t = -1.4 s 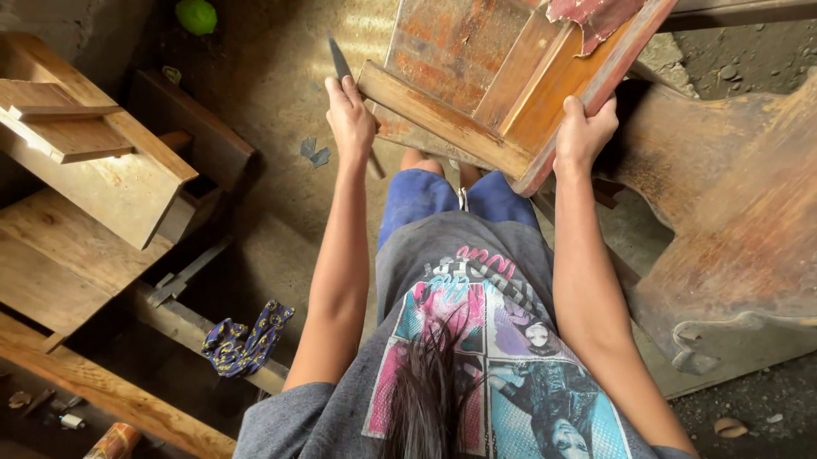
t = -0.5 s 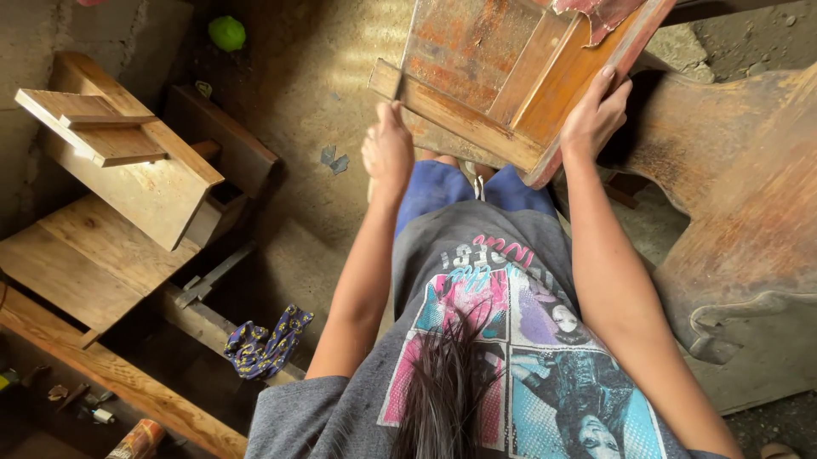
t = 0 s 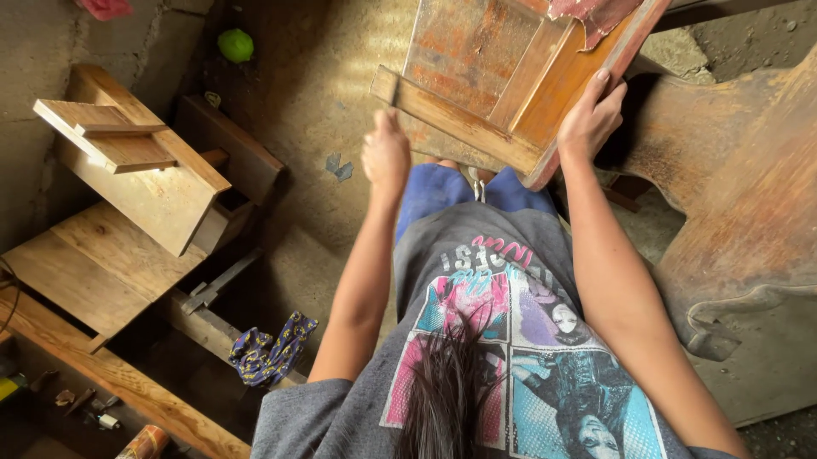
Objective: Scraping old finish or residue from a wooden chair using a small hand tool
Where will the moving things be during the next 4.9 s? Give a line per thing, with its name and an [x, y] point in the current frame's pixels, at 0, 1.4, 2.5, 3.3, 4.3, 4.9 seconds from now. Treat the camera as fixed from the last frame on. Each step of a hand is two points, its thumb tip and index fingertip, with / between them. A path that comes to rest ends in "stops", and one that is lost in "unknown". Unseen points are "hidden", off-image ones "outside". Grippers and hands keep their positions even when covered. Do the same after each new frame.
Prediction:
small knife with pale handle: [388, 122] [391, 117] [384, 107] [441, 143] [427, 134] [412, 124]
left hand: [392, 113]/[393, 128] [399, 114]/[400, 122] [389, 105]/[387, 117] [450, 130]/[439, 142] [433, 128]/[426, 140] [417, 118]/[416, 127]

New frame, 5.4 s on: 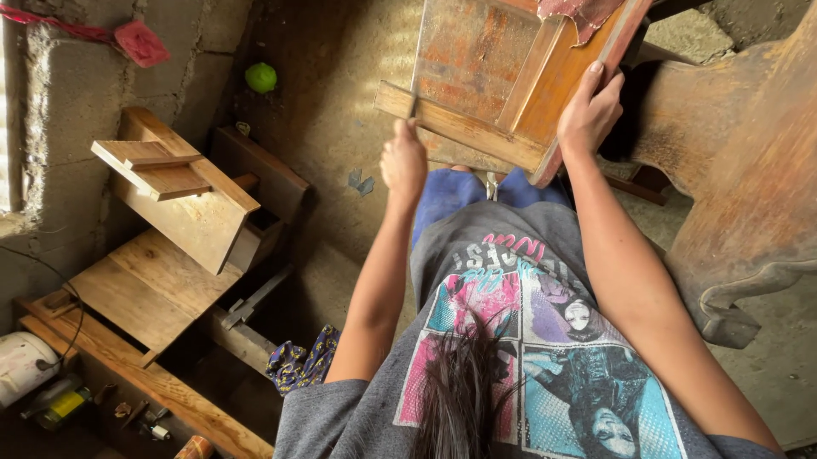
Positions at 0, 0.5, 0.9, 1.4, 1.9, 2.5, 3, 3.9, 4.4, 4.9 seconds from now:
small knife with pale handle: [408, 133] [387, 121] [467, 160] [397, 122] [411, 143] [477, 177] [417, 161] [401, 158] [360, 151] [343, 142]
left hand: [416, 125]/[413, 136] [393, 117]/[391, 131] [483, 154]/[473, 160] [400, 119]/[399, 135] [418, 135]/[416, 140] [500, 174]/[486, 174] [430, 139]/[423, 153] [413, 142]/[417, 144] [361, 132]/[358, 133] [354, 130]/[349, 131]

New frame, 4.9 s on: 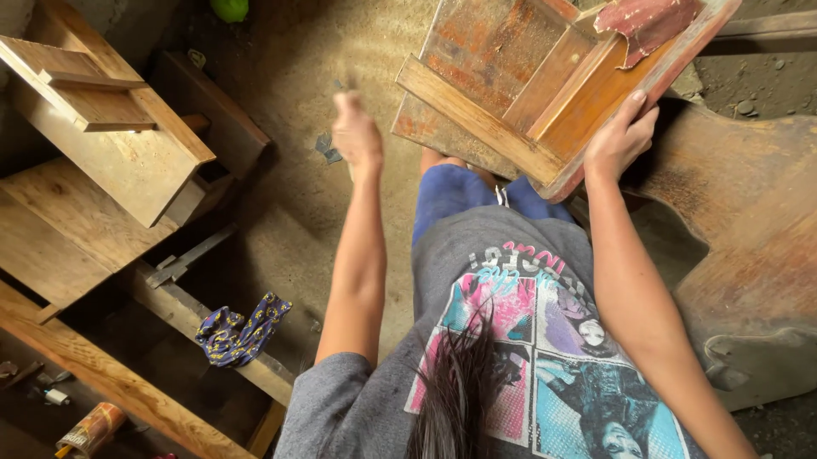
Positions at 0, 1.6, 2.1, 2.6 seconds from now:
small knife with pale handle: [351, 112] [426, 147] [411, 112] [420, 110]
small worn wooden chair with orange and red finish: [539, 87] [559, 94] [566, 69] hidden
left hand: [367, 101]/[360, 101] [425, 142]/[425, 135] [421, 100]/[429, 64] [432, 95]/[442, 61]
right hand: [642, 97]/[642, 98] [656, 101]/[652, 108] outside unknown

